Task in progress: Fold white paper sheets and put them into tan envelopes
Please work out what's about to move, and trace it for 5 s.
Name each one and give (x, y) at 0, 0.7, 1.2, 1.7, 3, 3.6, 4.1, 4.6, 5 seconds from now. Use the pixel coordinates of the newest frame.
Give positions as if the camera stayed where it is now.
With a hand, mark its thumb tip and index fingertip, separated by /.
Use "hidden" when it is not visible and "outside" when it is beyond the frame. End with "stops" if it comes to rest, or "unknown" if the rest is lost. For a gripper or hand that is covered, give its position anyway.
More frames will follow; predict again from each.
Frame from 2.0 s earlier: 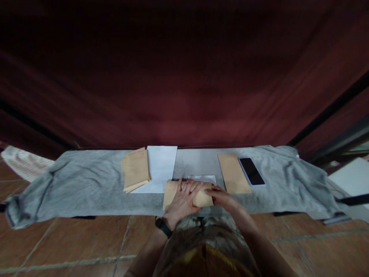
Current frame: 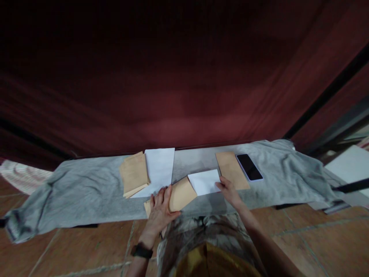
tan envelope: (172, 198) (173, 198) (177, 199) (186, 194) (186, 183) (192, 175) stops
left hand: (176, 210)/(170, 186) (176, 209)/(172, 185) (179, 211)/(178, 184) (188, 209)/(187, 181) (190, 198)/(189, 199) (194, 184)/(191, 181) unknown

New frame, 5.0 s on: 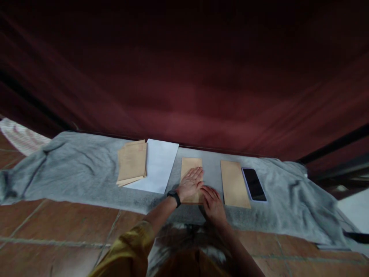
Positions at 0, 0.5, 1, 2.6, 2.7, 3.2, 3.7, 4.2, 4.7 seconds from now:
tan envelope: (192, 180) (192, 182) (192, 183) (192, 179) (192, 179) (192, 179) (193, 179) (205, 172) (198, 179)
left hand: (203, 183)/(205, 172) (202, 211)/(206, 195) (202, 216)/(207, 203) (203, 181)/(203, 170) (204, 176)/(204, 166) (189, 197)/(190, 185) unknown
right hand: (205, 198)/(199, 190) (206, 193)/(202, 186) (196, 177)/(196, 168) (195, 213)/(192, 200) (195, 214)/(192, 200) (195, 213)/(192, 200) (191, 205)/(191, 195) (210, 192)/(201, 193) (205, 204)/(200, 198)

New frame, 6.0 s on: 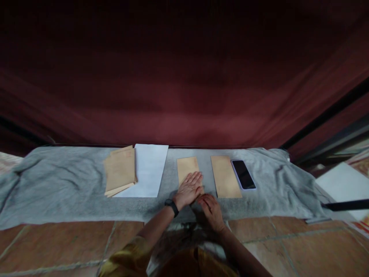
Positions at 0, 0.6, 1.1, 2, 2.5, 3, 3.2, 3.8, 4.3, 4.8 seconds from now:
left hand: (202, 188)/(203, 177) (201, 219)/(203, 201) (203, 222)/(203, 202) (203, 223)/(204, 202) (195, 222)/(196, 205) (196, 196)/(197, 184) (197, 183)/(197, 172) (200, 176)/(200, 166) (201, 195)/(204, 184) (199, 213)/(202, 199)
right hand: (202, 201)/(197, 205) (200, 195)/(193, 192) (183, 182)/(179, 175) (188, 182)/(186, 172) (195, 207)/(191, 194) (200, 214)/(195, 201) (201, 212)/(194, 201) (201, 212)/(194, 202) (204, 211)/(198, 204) (204, 209)/(198, 198)

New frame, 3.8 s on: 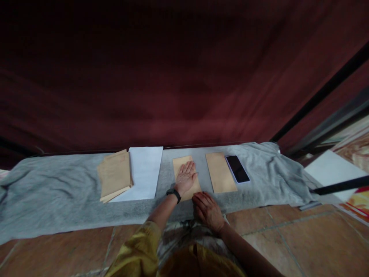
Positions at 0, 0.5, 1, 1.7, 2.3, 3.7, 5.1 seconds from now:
left hand: (196, 174)/(195, 165) (198, 192)/(200, 181) (197, 210)/(199, 196) (182, 212)/(189, 200) (182, 203)/(190, 197) (196, 178)/(195, 168) (189, 211)/(193, 197)
right hand: (199, 208)/(192, 199) (201, 207)/(195, 202) (201, 206)/(195, 196) (204, 208)/(199, 197) (198, 198)/(192, 190) (195, 207)/(191, 195) (200, 210)/(194, 200)

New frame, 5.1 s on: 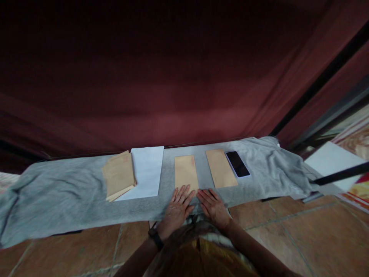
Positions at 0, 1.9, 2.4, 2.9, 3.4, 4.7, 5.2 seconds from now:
tan envelope: (186, 176) (190, 176) (190, 178) (191, 178) (191, 176) (195, 174) (220, 166)
left hand: (191, 206)/(195, 193) (191, 197)/(193, 201) (194, 174)/(191, 165) (198, 170)/(199, 160) (198, 191)/(201, 180) (196, 192)/(190, 180) (198, 194)/(199, 190)
right hand: (202, 205)/(196, 196) (196, 208)/(191, 195) (197, 209)/(193, 196) (197, 210)/(193, 195) (197, 209)/(193, 197) (203, 198)/(199, 186) (224, 181)/(224, 189)

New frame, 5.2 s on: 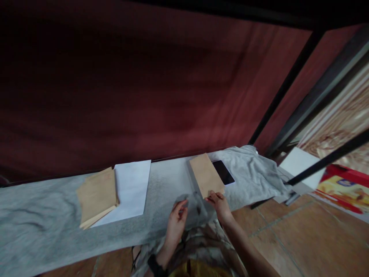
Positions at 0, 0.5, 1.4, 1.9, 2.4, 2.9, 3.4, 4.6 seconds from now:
flat white paper sheet: (130, 191) (130, 191) (130, 190) (130, 191) (143, 195) (171, 195) (171, 191) (171, 190)
left hand: (186, 207)/(188, 203) (182, 214)/(185, 210) (151, 209)/(144, 201) (140, 214)/(142, 209) (163, 213)/(166, 204) (184, 215)/(182, 205) (172, 211)/(167, 198) (174, 184)/(169, 176)
right hand: (210, 191)/(212, 198) (211, 192)/(209, 197) (209, 198)/(207, 201) (193, 208)/(190, 209) (191, 204)/(189, 205) (188, 198)/(186, 195) (190, 193)/(189, 184) (179, 207)/(179, 194)

